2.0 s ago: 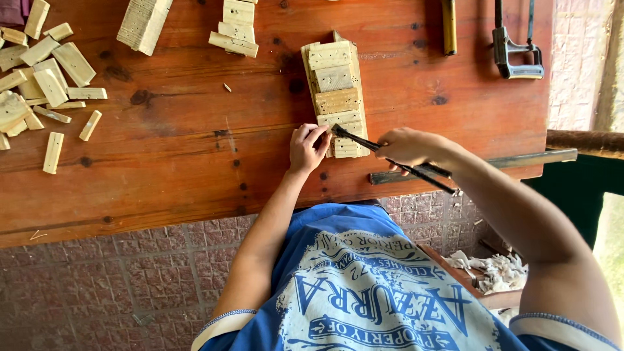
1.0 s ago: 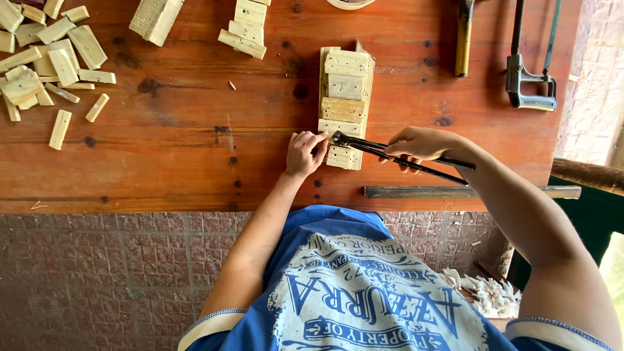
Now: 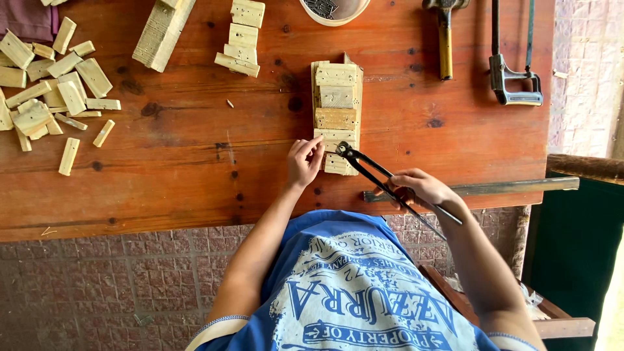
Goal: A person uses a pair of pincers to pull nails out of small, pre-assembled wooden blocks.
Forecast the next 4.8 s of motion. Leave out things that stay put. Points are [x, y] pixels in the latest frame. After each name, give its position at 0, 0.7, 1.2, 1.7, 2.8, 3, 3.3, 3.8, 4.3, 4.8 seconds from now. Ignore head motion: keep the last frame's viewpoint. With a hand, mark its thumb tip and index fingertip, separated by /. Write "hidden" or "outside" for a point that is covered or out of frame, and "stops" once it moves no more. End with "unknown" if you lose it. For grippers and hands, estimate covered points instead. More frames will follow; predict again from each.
long black pincers: [381, 180] [388, 175] [384, 143] [384, 123] [422, 95] [419, 111] [400, 140] [394, 149] [394, 170] [398, 167]
left hand: [325, 147]/[326, 140] [338, 130]/[339, 134] [333, 75]/[335, 82] outside/[327, 6] [345, 100]/[346, 106] [344, 106]/[344, 111] [339, 142]/[334, 141] [340, 158]/[335, 156] [350, 131]/[332, 108] [347, 131]/[330, 104]
right hand: [391, 178]/[386, 193] [394, 178]/[388, 188] [387, 143]/[381, 153] [384, 129]/[374, 135] [408, 132]/[411, 108] [411, 141]/[410, 118] [397, 164]/[395, 155] [389, 161]/[391, 168] [387, 166]/[388, 186] [384, 157]/[398, 177]

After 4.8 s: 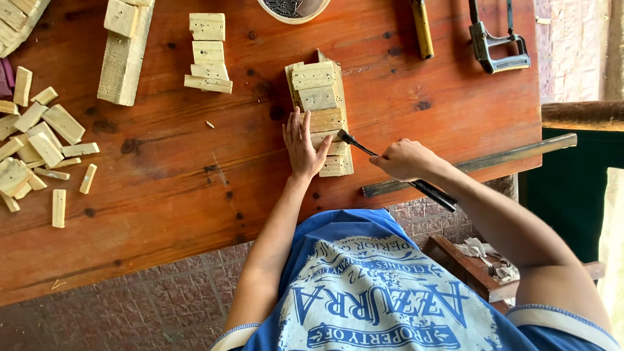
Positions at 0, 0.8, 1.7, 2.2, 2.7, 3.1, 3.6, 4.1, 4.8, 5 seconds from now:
long black pincers: [390, 166] [399, 145] [400, 148] [419, 163] [399, 178] [387, 156] [370, 140] [368, 136] [358, 168] [358, 176]
left hand: [332, 135]/[309, 111] [328, 131]/[312, 107] [327, 132]/[311, 108] [326, 134]/[309, 112] [330, 131]/[333, 123] [324, 116]/[325, 115] [286, 27]/[287, 26] [284, 12]/[282, 9] [287, 143]/[285, 137] [298, 147]/[296, 140]
right hand: [374, 158]/[392, 177] [377, 144]/[397, 151] [387, 141]/[399, 157] [408, 161]/[416, 183] [394, 175]/[426, 191] [378, 155]/[408, 169] [365, 136]/[368, 151] [362, 133]/[361, 152] [341, 155]/[362, 182] [341, 168]/[360, 191]

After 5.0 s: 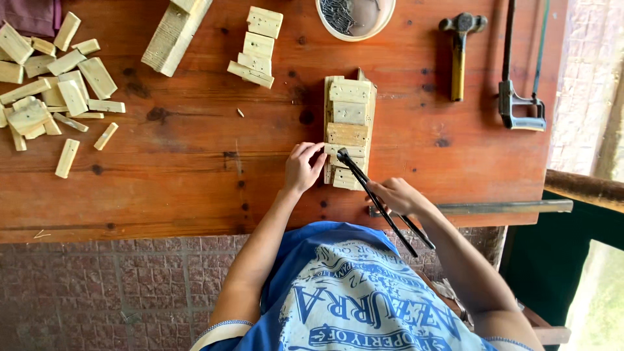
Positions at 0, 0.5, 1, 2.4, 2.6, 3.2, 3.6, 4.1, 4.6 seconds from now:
long black pincers: [378, 195] [376, 180] [386, 173] [397, 171] [396, 164] [406, 151] [404, 173] [406, 169] [399, 158]
left hand: [325, 154]/[324, 147] [328, 152]/[326, 143] [328, 151]/[327, 141] [335, 57]/[336, 59] [342, 24]/[341, 29] [338, 48]/[338, 43] [342, 120]/[331, 107] [353, 133]/[333, 106] [355, 133]/[335, 108]
right hand: [365, 184]/[377, 210] [356, 168]/[374, 186] [371, 162]/[386, 182] [385, 157]/[400, 183] [391, 153]/[374, 173] [395, 141]/[403, 167] [393, 156]/[401, 183] [383, 149]/[397, 168] [381, 146]/[389, 154]

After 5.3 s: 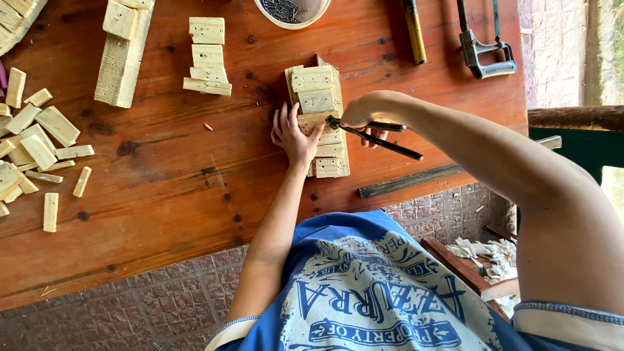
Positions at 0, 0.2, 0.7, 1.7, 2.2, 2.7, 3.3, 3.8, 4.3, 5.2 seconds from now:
long black pincers: [369, 131] [369, 132] [387, 141] [377, 136] [388, 130] [392, 123] [382, 143] [397, 153] [391, 161] [356, 130]
left hand: [324, 122]/[298, 104] [324, 122]/[298, 104] [323, 123]/[299, 106] [324, 122]/[299, 106] [324, 121]/[299, 106] [323, 123]/[298, 107] [323, 123]/[298, 106] [320, 125]/[294, 108] [330, 128]/[329, 125] [277, 17]/[275, 17]
right hand: [341, 126]/[357, 136] [342, 127]/[356, 135] [362, 133]/[379, 150] [350, 130]/[367, 137] [359, 127]/[379, 137] [363, 123]/[386, 134] [353, 136]/[380, 146] [379, 140]/[404, 159] [383, 150]/[408, 172] [344, 130]/[353, 147]

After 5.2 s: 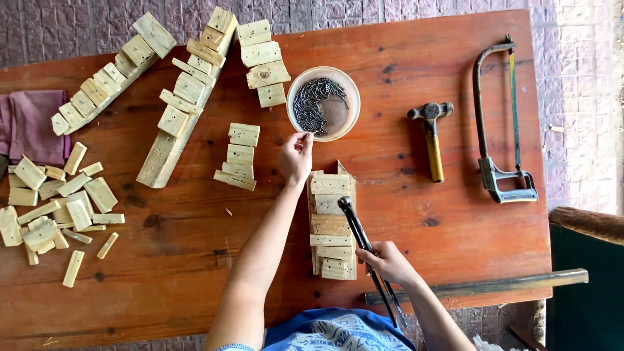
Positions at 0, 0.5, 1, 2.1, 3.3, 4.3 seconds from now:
long black pincers: [370, 253] [365, 254] [356, 268] [357, 252] [363, 260] [379, 268]
left hand: [311, 134]/[309, 133] [298, 172]/[298, 169] [314, 242]/[310, 229] [322, 236]/[314, 215] [322, 239]/[315, 218] [320, 233]/[318, 226]
right hand: [358, 251]/[365, 270] [355, 256]/[359, 271] [347, 268]/[356, 284] [338, 244]/[347, 245] [332, 255]/[350, 258] [366, 259]/[377, 278]

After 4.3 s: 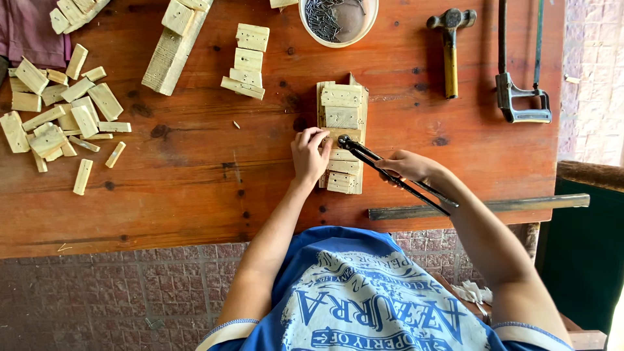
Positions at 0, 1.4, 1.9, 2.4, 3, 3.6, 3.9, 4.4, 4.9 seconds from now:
long black pincers: [388, 171] [383, 138] [384, 156] [396, 162] [380, 144] [399, 152] [398, 149] [407, 147] [412, 154]
left hand: [329, 142]/[328, 135] [333, 66]/[331, 55] [334, 99]/[329, 89] [342, 121]/[329, 97] [344, 119]/[334, 97] [343, 120]/[338, 103] stops
right hand: [375, 162]/[385, 181] [375, 134]/[379, 154] [377, 151]/[386, 173] [381, 154]/[384, 161] [358, 133]/[363, 141] [374, 143]/[394, 158] [369, 142]/[387, 153] [384, 140]/[402, 155] [399, 146]/[415, 164]

